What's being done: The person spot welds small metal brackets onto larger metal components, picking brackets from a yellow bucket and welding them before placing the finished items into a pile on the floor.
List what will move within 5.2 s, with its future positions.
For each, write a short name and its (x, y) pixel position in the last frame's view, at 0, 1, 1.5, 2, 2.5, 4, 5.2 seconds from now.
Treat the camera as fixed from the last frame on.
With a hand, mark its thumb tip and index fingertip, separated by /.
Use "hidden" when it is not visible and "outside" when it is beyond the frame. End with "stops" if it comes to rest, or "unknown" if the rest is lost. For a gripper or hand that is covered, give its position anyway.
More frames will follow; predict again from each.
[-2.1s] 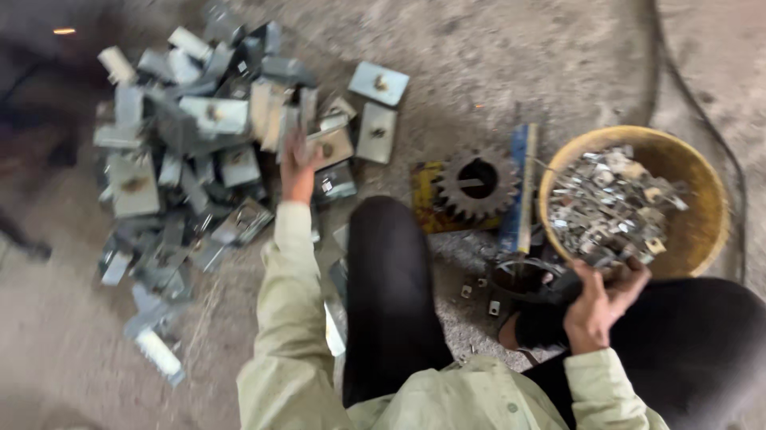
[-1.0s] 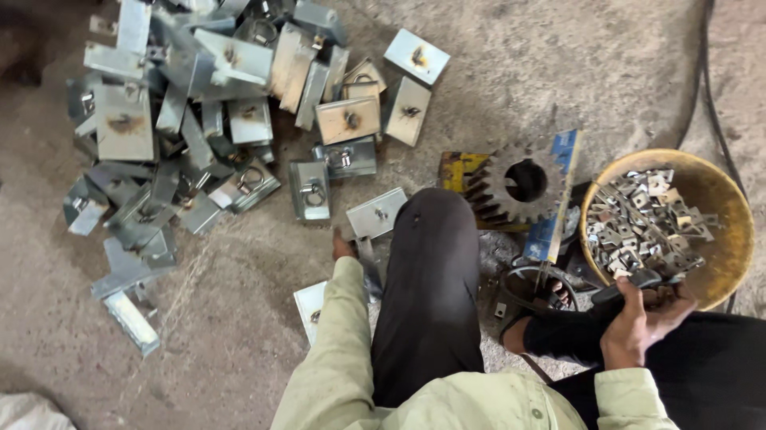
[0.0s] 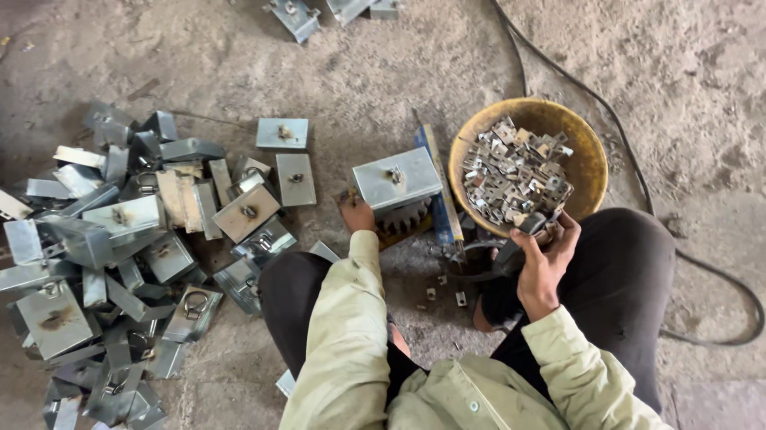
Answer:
black welding electrode holder: (529, 229) (574, 212) (535, 221) (475, 231) (469, 230) (452, 247) (446, 244)
small metal bracket with hole: hidden hidden (445, 187) (371, 222) stops
left hand: (357, 189)/(358, 186) (479, 192)/(481, 183) (450, 190)/(447, 183) (370, 225)/(364, 220) (380, 216)/(380, 217) stops
right hand: (517, 234)/(553, 211) (555, 219)/(591, 199) (516, 229)/(552, 208) (461, 242)/(495, 210) (459, 239)/(484, 211) (438, 271)/(451, 229) (436, 271)/(453, 224)

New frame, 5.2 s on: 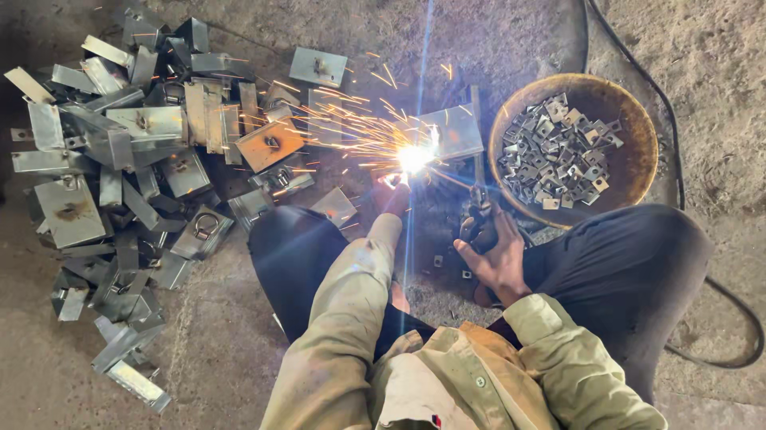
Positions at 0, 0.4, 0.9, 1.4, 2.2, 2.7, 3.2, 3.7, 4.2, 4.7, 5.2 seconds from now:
black welding electrode holder: (476, 217) (503, 214) (543, 224) (551, 220) (513, 205) (488, 205) (485, 208) (490, 215) (491, 213) (529, 206) (574, 207)
galvanized metal box with ring: (440, 135) (440, 135) (440, 135) (430, 157) (397, 135) (393, 136) (394, 136) (395, 135) (395, 135) (399, 137) (432, 153)
small metal bracket with hole: (394, 180) (401, 172) (408, 179) (436, 197) (435, 152) (435, 152) hidden hidden hidden (443, 154) (458, 116)
left hand: (404, 181)/(402, 180) (405, 174)/(403, 177) (390, 156)/(381, 151) (381, 161)/(382, 170) (390, 169)/(388, 159) (387, 168)/(383, 160) (391, 170)/(386, 158) (391, 170)/(388, 161) (395, 171)/(394, 164) (397, 170)/(395, 166) (458, 173)/(460, 172)
right hand: (459, 243)/(487, 198) (481, 228)/(508, 198) (571, 207)/(550, 209) (571, 203)/(549, 209) (490, 218)/(534, 188) (468, 244)/(509, 193) (465, 243)/(503, 192) (469, 241)/(507, 191) (472, 238)/(509, 192) (501, 222)/(552, 188) (554, 213)/(590, 194)

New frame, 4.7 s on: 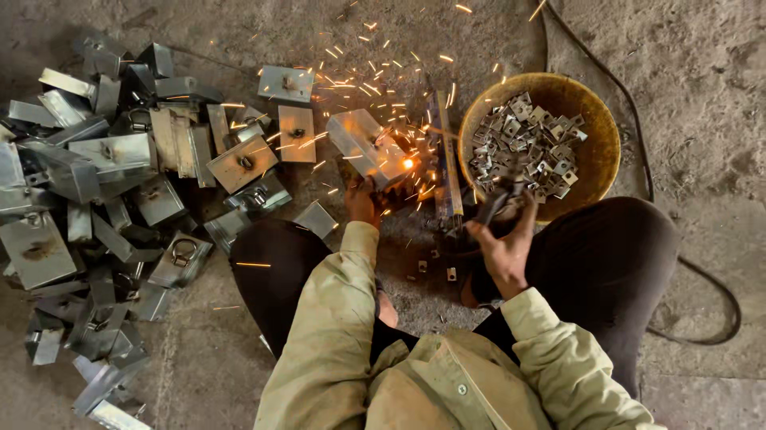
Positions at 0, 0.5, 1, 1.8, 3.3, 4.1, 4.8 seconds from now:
black welding electrode holder: (497, 205) (540, 203) (560, 200) (613, 196) (492, 211) (447, 232) (443, 235)
galvanized metal box with ring: (369, 147) (402, 160) (398, 158) (405, 156) stops
small metal bracket with hole: (414, 160) (426, 122) (429, 122) stops
left hand: (370, 179)/(368, 175) (431, 177)/(433, 177) (415, 183)/(403, 189) (481, 165)/(482, 159) (373, 192)/(371, 192) stops
right hand: (471, 224)/(517, 186) (521, 211)/(553, 189) (544, 203)/(563, 192) (591, 201)/(613, 189) (474, 231)/(510, 197) (428, 259)/(467, 214) (425, 267)/(453, 221)

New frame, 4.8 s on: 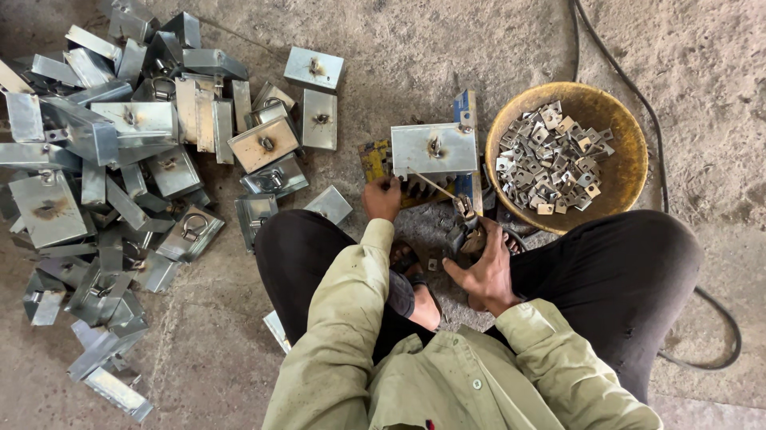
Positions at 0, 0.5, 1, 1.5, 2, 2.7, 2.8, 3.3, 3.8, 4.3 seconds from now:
black welding electrode holder: (469, 231) (465, 231) (461, 238) (497, 226) (553, 219) (568, 216) (570, 214) (518, 212) (505, 217) (495, 211)
galvanized metal box with ring: (433, 149) (433, 149) (433, 149) (433, 149) (433, 149) (416, 178) (421, 170) (411, 133) (411, 139) (408, 131)
small metal bracket with hole: (467, 118) (467, 118) (467, 118) (467, 118) (467, 118) (376, 162) (384, 146) (384, 96) (378, 108) hidden
small metal bracket with hole: (396, 178) (388, 183) (386, 183) (393, 185) (403, 180) (458, 194) (462, 186) (450, 153) (451, 154) hidden
left hand: (396, 178)/(392, 180) (397, 184)/(392, 183) (397, 181)/(395, 186) (396, 181)/(394, 182) (388, 138)/(377, 134) (394, 194)/(405, 191) (401, 192)/(407, 187) (402, 160)/(401, 152) stops
right hand: (448, 261)/(482, 217) (446, 260)/(475, 220) (444, 263)/(471, 218) (466, 246)/(509, 208) (528, 228)/(576, 206) (554, 221)/(582, 207) (552, 223)/(581, 211) (489, 239)/(543, 203) (479, 240)/(520, 196) (477, 234)/(512, 192)

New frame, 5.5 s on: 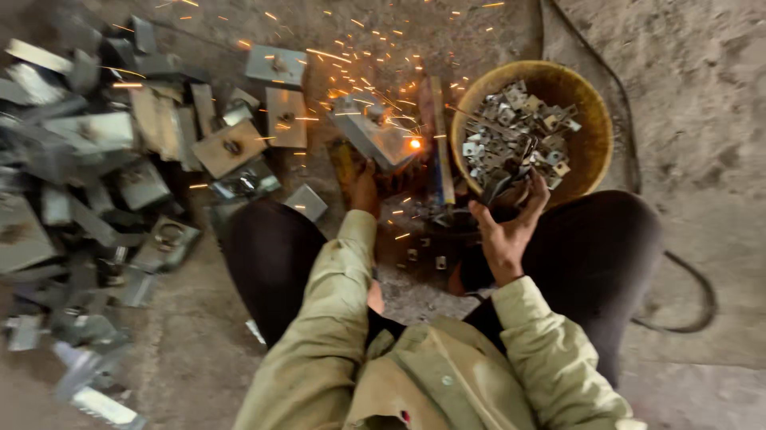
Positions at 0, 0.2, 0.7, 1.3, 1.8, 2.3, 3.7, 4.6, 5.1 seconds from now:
black welding electrode holder: (503, 189) (504, 181) (532, 181) (509, 182) (463, 174) (473, 178) (478, 162) (531, 184) (567, 180)
galvanized metal box with ring: (373, 129) (368, 128) (393, 109) hidden hidden hidden hidden hidden hidden
galvanized metal box with ring: (225, 217) (225, 217) (225, 217) (225, 217) (225, 217) (207, 222) (238, 210) (321, 113) (390, 134)
left hand: (371, 162)/(372, 160) (367, 159)/(370, 163) (393, 112)/(394, 108) (275, 165)/(245, 157) (264, 273)/(246, 266) (223, 202)/(220, 202) (265, 251)/(264, 246) (290, 101)/(297, 109) (351, 139)/(346, 135)
right hand: (472, 203)/(530, 170) (481, 197)/(536, 169) (507, 195)/(556, 169) (493, 198)/(526, 164) (453, 191)/(481, 158) (461, 193)/(492, 161) (466, 179)/(496, 146) (511, 200)/(558, 166) (544, 195)/(592, 164)

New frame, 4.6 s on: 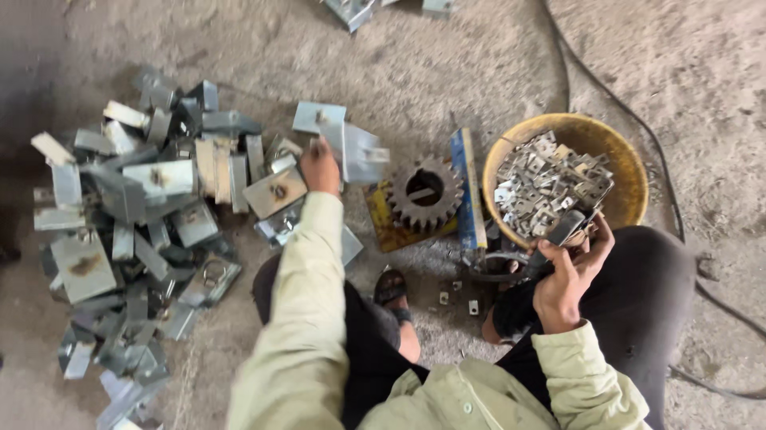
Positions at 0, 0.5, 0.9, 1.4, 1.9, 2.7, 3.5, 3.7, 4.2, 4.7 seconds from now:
black welding electrode holder: (565, 229) (602, 227) (628, 226) (607, 223) (505, 212) (455, 233) (454, 224) (470, 227) (452, 244) (449, 248)
galvanized metal box with ring: (354, 153) (418, 174) (409, 173) stops
small metal bracket with hole: hidden hidden hidden (500, 186) (387, 217) (346, 195) (348, 197) (380, 204) stops
left hand: (327, 142)/(332, 149) (381, 178)/(376, 175) (502, 192)/(502, 180) (501, 185)/(495, 179) (399, 216)/(395, 211) (343, 202)/(345, 201) (351, 200)/(349, 197) (378, 207)/(375, 207) stops
right hand: (545, 244)/(592, 212) (580, 240)/(627, 211) (603, 236)/(654, 216) (586, 232)/(633, 212) (482, 226)/(523, 194) (438, 256)/(463, 203) (435, 241)/(464, 194) (447, 247)/(485, 207) (434, 266)/(463, 225) (431, 270)/(462, 224)

